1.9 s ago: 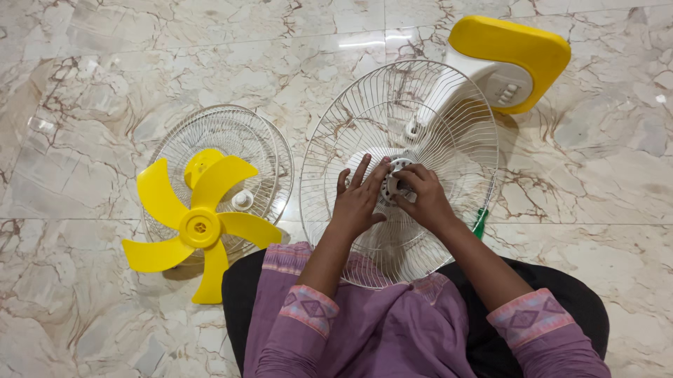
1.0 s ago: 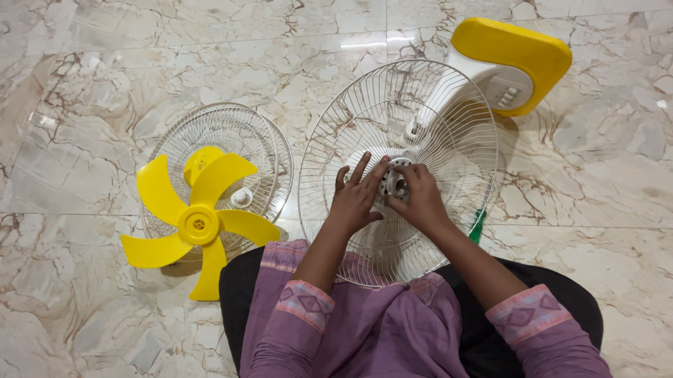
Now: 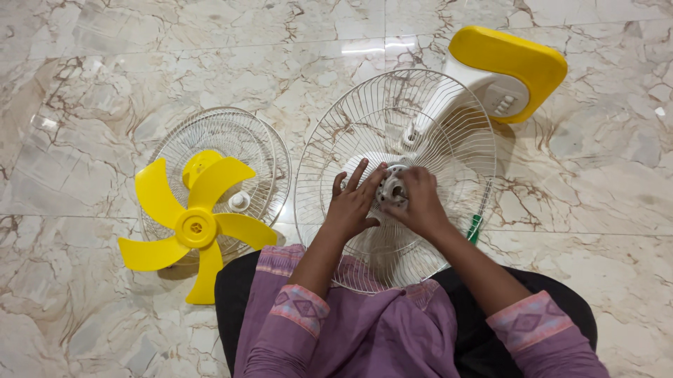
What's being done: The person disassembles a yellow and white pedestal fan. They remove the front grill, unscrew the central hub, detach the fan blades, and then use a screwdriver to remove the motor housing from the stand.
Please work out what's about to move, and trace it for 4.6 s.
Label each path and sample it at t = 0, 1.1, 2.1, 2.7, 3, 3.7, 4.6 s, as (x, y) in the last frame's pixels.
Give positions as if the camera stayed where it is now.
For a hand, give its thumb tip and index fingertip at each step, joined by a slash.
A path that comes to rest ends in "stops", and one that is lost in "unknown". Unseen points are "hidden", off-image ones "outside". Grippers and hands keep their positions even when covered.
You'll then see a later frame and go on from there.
right hand: (388, 208)/(401, 177) (381, 194)/(405, 182) (392, 203)/(388, 184) (384, 193)/(398, 175) (384, 191)/(399, 185) (409, 178)/(408, 196) (389, 198)/(395, 179)

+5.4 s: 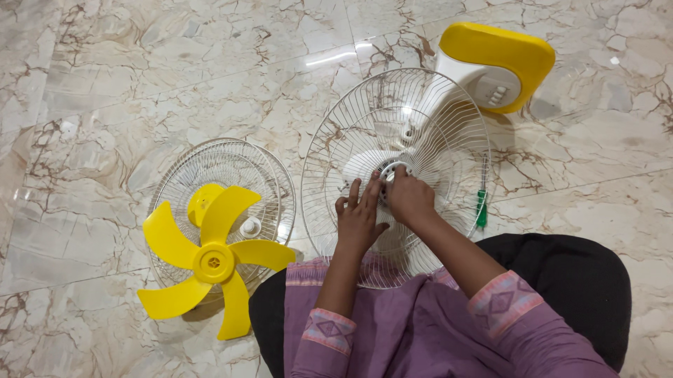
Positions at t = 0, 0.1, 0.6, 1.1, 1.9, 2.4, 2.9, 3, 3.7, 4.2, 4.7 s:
left hand: (386, 229)/(378, 181) (385, 229)/(377, 182) (350, 219)/(321, 209) (324, 219)/(299, 199) (322, 218)/(302, 201) (325, 217)/(303, 202) stops
right hand: (387, 183)/(403, 179) (388, 174)/(407, 176) (386, 204)/(395, 175) (388, 198)/(401, 170) (391, 170)/(410, 180) (387, 200)/(396, 169) (386, 189)/(400, 189) (391, 182)/(407, 187) (380, 198)/(399, 178) (381, 191)/(402, 181) (398, 203)/(392, 188)

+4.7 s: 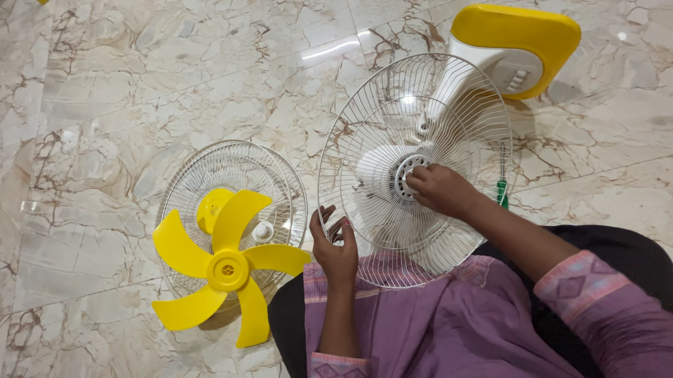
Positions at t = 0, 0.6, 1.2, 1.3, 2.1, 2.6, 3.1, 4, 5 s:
left hand: (346, 222)/(320, 205) (396, 210)/(396, 161) (395, 215)/(398, 157) stops
right hand: (417, 197)/(410, 181) (399, 186)/(421, 165) (420, 191)/(415, 168) (421, 191)/(414, 167) (418, 198)/(412, 162) (414, 191)/(406, 169) (414, 182)/(435, 153) (407, 182)/(421, 165) (403, 184)/(418, 163)

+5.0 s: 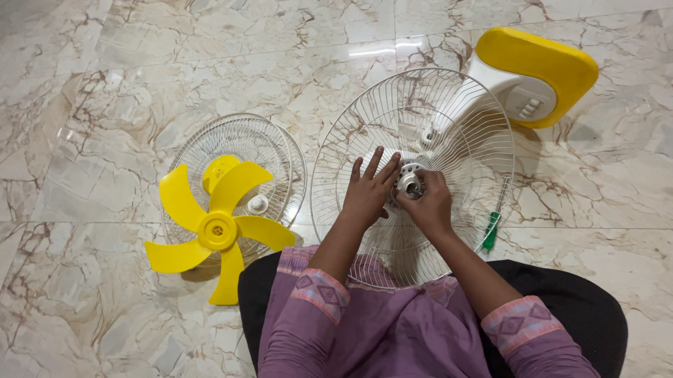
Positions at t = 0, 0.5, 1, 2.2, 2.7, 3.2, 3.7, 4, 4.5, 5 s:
right hand: (398, 192)/(417, 176) (398, 191)/(418, 177) (407, 203)/(396, 185) (404, 201)/(402, 178) (395, 181)/(418, 180) (397, 180)/(418, 183) (412, 201)/(393, 183) (400, 197)/(413, 173) (396, 190)/(417, 177) (408, 201)/(394, 186)

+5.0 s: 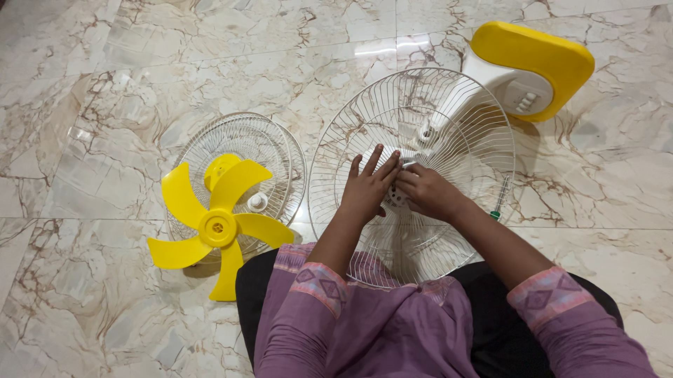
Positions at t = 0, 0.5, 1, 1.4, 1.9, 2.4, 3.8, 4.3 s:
right hand: (409, 199)/(396, 183) (397, 178)/(423, 174) (397, 181)/(419, 178) (400, 187)/(417, 173) (407, 197)/(401, 176) (399, 174)/(421, 176) (395, 181)/(419, 171) (399, 193)/(406, 179)

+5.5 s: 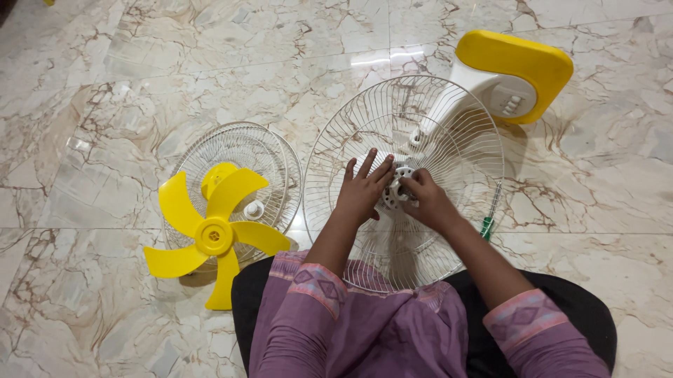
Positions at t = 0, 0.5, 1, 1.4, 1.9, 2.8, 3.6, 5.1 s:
right hand: (402, 204)/(400, 179) (393, 200)/(409, 170) (400, 203)/(389, 191) (388, 192)/(414, 177) (403, 201)/(389, 191) (395, 202)/(401, 175) (391, 200)/(405, 176) (413, 213)/(418, 184)

